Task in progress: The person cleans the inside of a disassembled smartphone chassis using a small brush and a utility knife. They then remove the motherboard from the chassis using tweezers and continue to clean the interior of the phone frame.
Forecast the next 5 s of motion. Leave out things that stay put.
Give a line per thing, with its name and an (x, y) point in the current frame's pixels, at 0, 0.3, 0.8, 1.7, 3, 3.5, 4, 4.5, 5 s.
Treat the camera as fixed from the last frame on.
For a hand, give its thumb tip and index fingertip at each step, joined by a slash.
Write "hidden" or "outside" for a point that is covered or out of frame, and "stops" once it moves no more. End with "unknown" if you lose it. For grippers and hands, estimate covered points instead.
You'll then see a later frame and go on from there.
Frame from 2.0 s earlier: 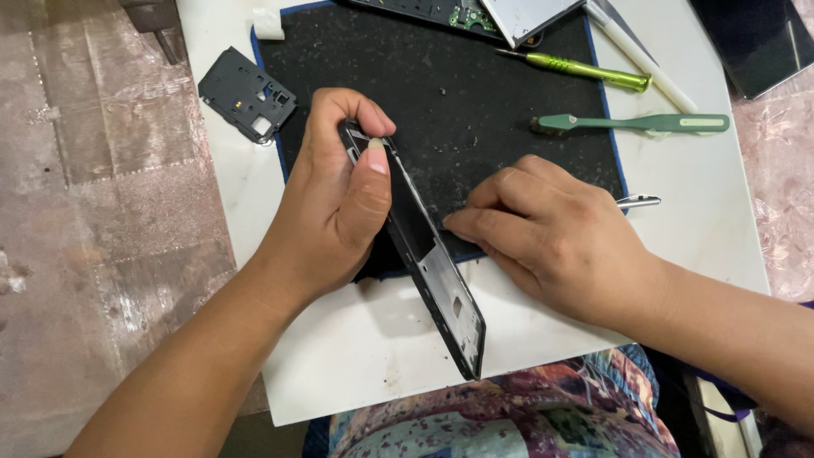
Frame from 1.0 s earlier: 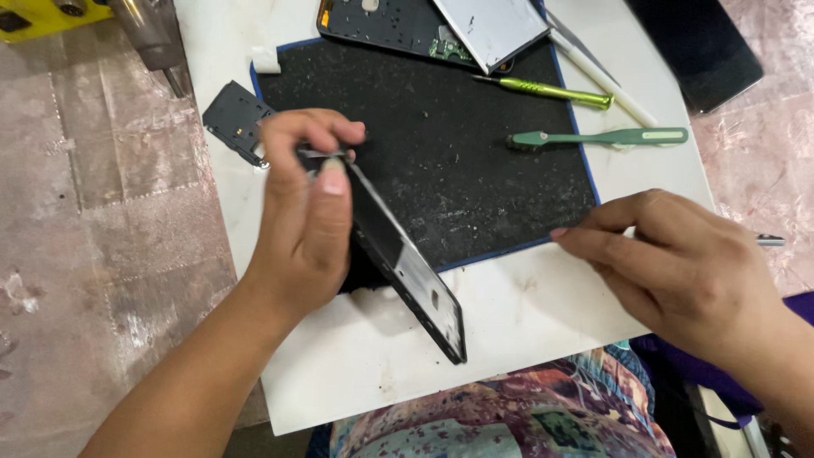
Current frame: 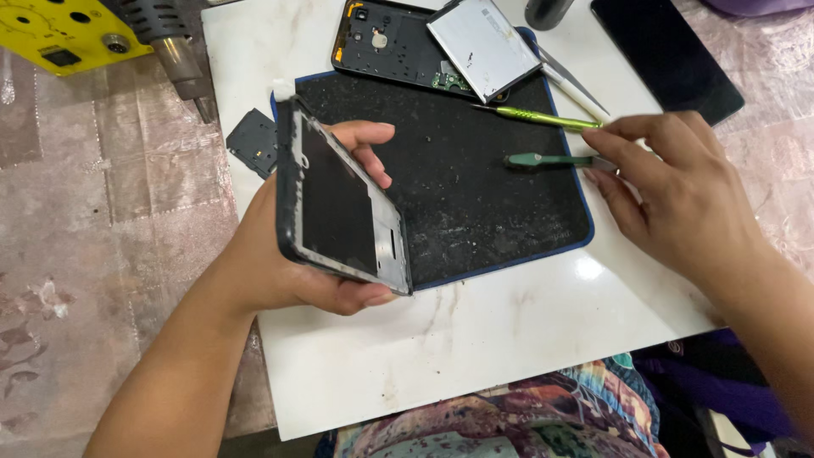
smartphone chassis with green motherboard: (341, 206) (349, 211) (345, 207) (353, 249) (348, 219) (353, 217) (391, 228) (387, 266) (395, 278)
green toothbrush: (582, 162) (548, 159) (445, 214) (460, 230) (478, 192) (428, 177) (441, 167) (418, 153) (420, 144)
silver metal utility knife: (734, 200) (722, 197) (700, 192) stops
left hand: (384, 303)/(381, 139) (409, 282)/(377, 141) (413, 271)/(371, 149) (422, 269)/(368, 178) (415, 289)/(344, 130) (396, 299)/(360, 138) (410, 296)/(411, 132) (320, 289)/(443, 174) (358, 303)/(443, 190)
right hand: (593, 173)/(594, 140) (574, 162)/(569, 146) (501, 246)/(464, 216) (536, 268)/(484, 232) (556, 219)/(506, 197) (515, 224)/(456, 192) (519, 210)/(462, 178) (512, 161)/(453, 151) (498, 168)/(435, 145)

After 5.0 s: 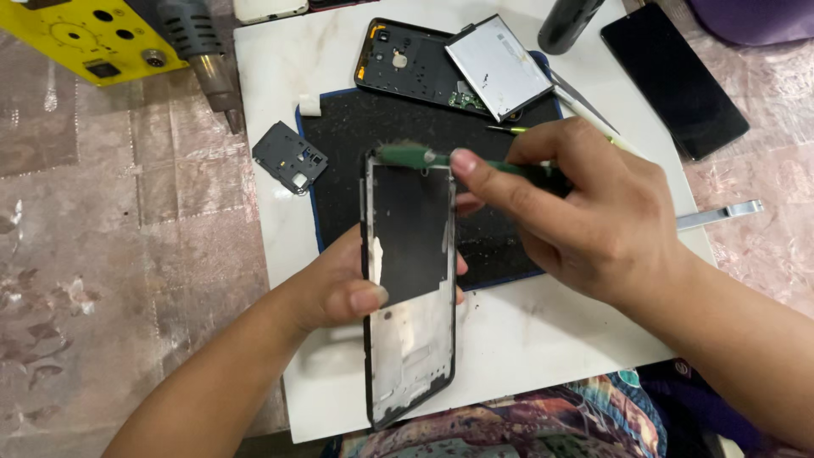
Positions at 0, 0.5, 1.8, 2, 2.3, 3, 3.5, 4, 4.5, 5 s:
smartphone chassis with green motherboard: (410, 282) (381, 262) (254, 147) (256, 149) (259, 140) (257, 138) (265, 143) (293, 145) (298, 156) (319, 161)
green toothbrush: (439, 160) (504, 124) (539, 182) (495, 226) (446, 263) (406, 282) (476, 194) (444, 303) (487, 306) (438, 298)
left hand: (378, 299)/(457, 205) (340, 275)/(429, 170) (248, 192)/(262, 74) (251, 180)/(254, 75) (256, 166)/(252, 74) (256, 165)/(245, 72) (266, 189)/(259, 73) (329, 203)/(278, 78) (325, 208)/(280, 86) (344, 202)/(293, 88)
right hand: (511, 185)/(456, 159) (595, 158)/(537, 141) (585, 216)/(566, 182) (548, 264)/(520, 225) (513, 299)/(471, 264) (464, 312)/(423, 276) (539, 255)/(506, 195) (519, 353)/(467, 300) (573, 351)/(543, 311) (515, 370)/(466, 298)

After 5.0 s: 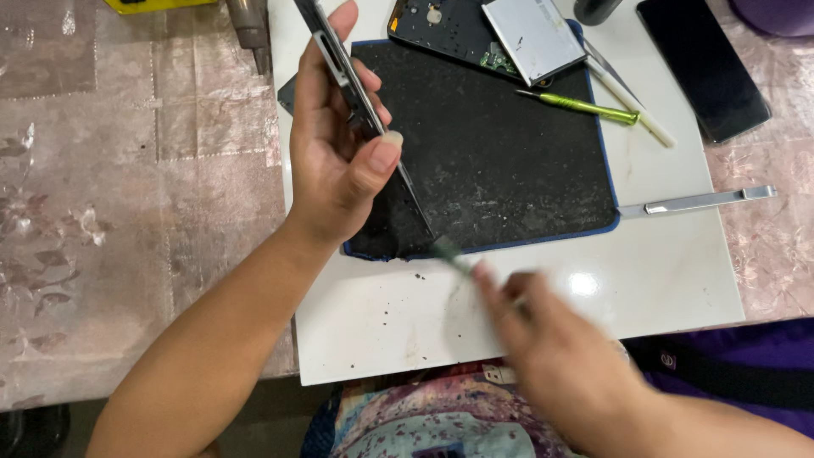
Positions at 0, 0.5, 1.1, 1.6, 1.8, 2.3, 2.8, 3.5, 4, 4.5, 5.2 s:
smartphone chassis with green motherboard: (362, 108) (353, 105) (349, 102) (379, 102) (389, 113) (400, 109) (408, 110) (411, 117) (396, 114) (413, 124) (460, 156)
green toothbrush: (460, 263) (417, 383) (414, 385) (520, 170) (532, 168) (645, 151) (645, 151) (645, 151) (523, 176) (654, 30) (617, 36)
left hand: (389, 149)/(340, 31) (385, 158)/(331, 33) (388, 154)/(324, 27) (390, 99)/(351, 41) (375, 97)/(377, 58) (351, 91)/(392, 70) (371, 100)/(367, 65) (392, 128)/(362, 44) (374, 113)/(332, 49) (356, 107)/(342, 90) (389, 127)/(360, 139)
right hand: (530, 340)/(486, 267) (511, 419)/(456, 384) (501, 384)/(440, 338) (563, 187)/(541, 156) (563, 175)/(547, 149) (444, 200)/(446, 142) (496, 162)/(463, 101) (479, 192)/(468, 118) (542, 188)/(527, 169) (667, 49)/(673, 34) (634, 34)/(642, 9)

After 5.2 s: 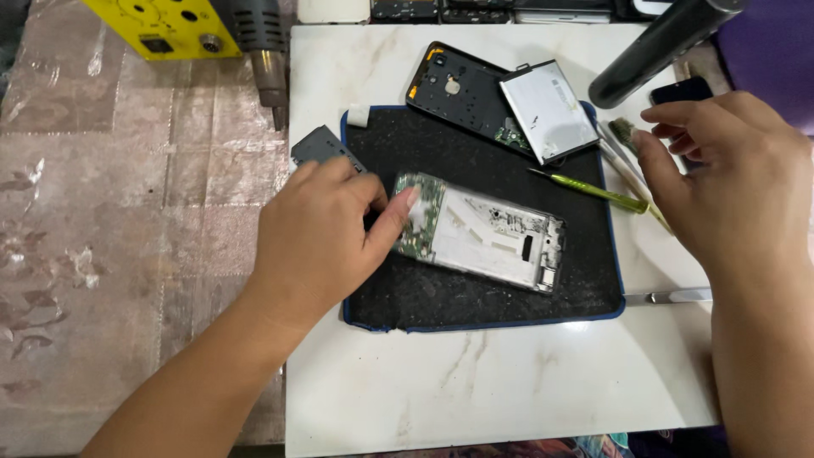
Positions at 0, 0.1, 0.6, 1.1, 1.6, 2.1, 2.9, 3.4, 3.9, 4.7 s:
smartphone chassis with green motherboard: (473, 234) (469, 240) (471, 245) (471, 249) (479, 248) (492, 241) (495, 247) (483, 248) (478, 251) (467, 259)
green toothbrush: (628, 135) (620, 135) (653, 186) stops
silver metal utility knife: (677, 296) (677, 296) (677, 296) (677, 296) (677, 296) (677, 296) (677, 296) (677, 296) (645, 302) (583, 207)
left hand: (406, 199)/(375, 206) (412, 214)/(383, 195) (424, 292)/(422, 178) (428, 318)/(417, 210) (439, 309)/(421, 213) (444, 285)/(417, 219) (447, 298)/(420, 222) (441, 310)/(426, 213) (440, 319)/(426, 211) (427, 316)/(425, 191)
right hand: (646, 139)/(655, 119) (639, 138)/(639, 131) (589, 166)/(597, 153) (550, 179)/(561, 167) (551, 182)/(566, 169) (552, 186)/(565, 172) (594, 165)/(598, 155) (650, 165)/(650, 150) (675, 320)/(651, 297) (477, 217)/(463, 207)

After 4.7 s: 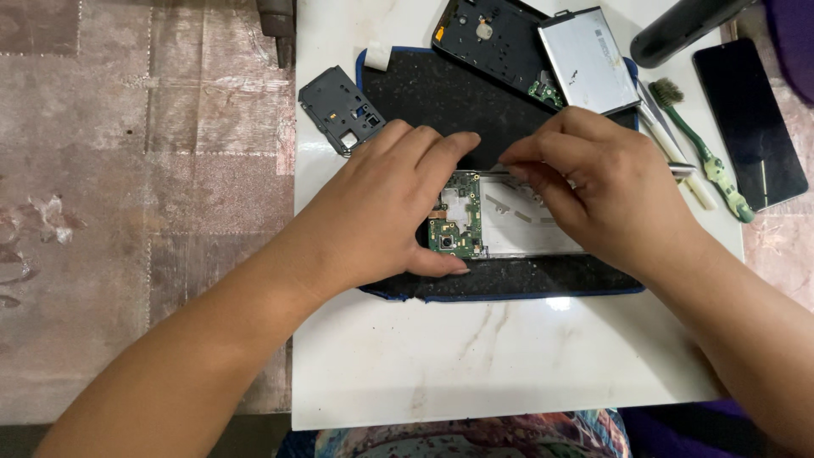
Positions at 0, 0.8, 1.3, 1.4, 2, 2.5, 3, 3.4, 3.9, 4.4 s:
smartphone chassis with green motherboard: (509, 219) (504, 215) (515, 229) (515, 229) (519, 230) (525, 229) (527, 229) (519, 227) (517, 232) (527, 222)
silver metal utility knife: (674, 170) (658, 144) (672, 101) (669, 101) (663, 107) (650, 113) (653, 117) (654, 118) (661, 124) (610, 98)
left hand: (458, 278)/(468, 138) (463, 278)/(469, 137) (464, 278)/(478, 147) (464, 277)/(477, 158) (465, 278)/(479, 178) (464, 278)/(475, 189) (464, 278)/(475, 188) (464, 279)/(480, 172) (467, 283)/(489, 124) (465, 278)/(486, 137)
right hand: (523, 172)/(510, 160) (518, 173)/(488, 147) (509, 167)/(502, 162) (506, 167)/(504, 164) (507, 174)/(507, 168) (500, 183)/(513, 177) (528, 194)/(512, 169) (516, 203)/(504, 180) (518, 177)/(516, 162) (551, 143)/(585, 71)

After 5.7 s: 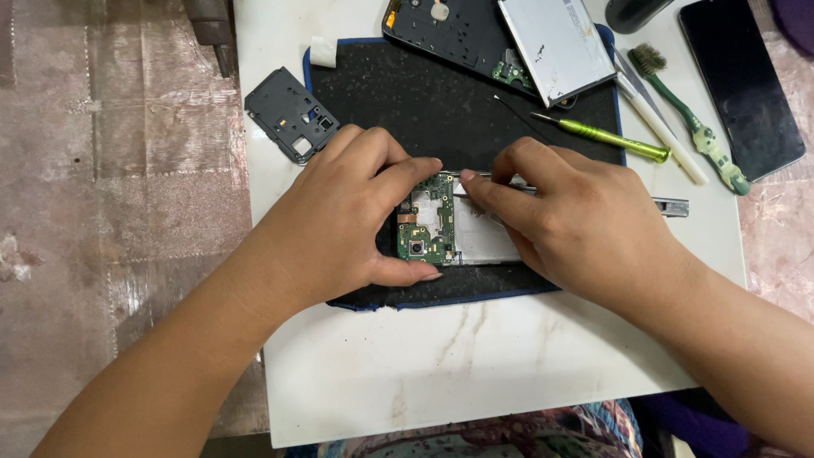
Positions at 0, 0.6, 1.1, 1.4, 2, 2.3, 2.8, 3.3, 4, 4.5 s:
smartphone chassis with green motherboard: (481, 224) (481, 224) (483, 223) (480, 221) (478, 221) (476, 221) (488, 213) (485, 225) (451, 219) (445, 219)
silver metal utility knife: (664, 206) (471, 193) (464, 194) (651, 234) (651, 232) (645, 235) (488, 173) (741, 92) (666, 129) (657, 168)
left hand: (433, 285)/(434, 168) (432, 286)/(433, 167) (429, 285)/(433, 166) (430, 282)/(434, 166) (433, 283)/(431, 164) (431, 287)/(429, 139) (440, 274)/(429, 98) (457, 284)/(434, 88) (455, 275)/(410, 68) (458, 273)/(401, 67)
right hand: (498, 209)/(463, 182) (491, 214)/(471, 188) (491, 213)/(472, 188) (491, 211)/(470, 186) (494, 209)/(469, 184) (487, 210)/(467, 187) (500, 191)/(495, 164) (490, 168)/(479, 161) (455, 157)/(449, 158) (468, 182)/(439, 151)

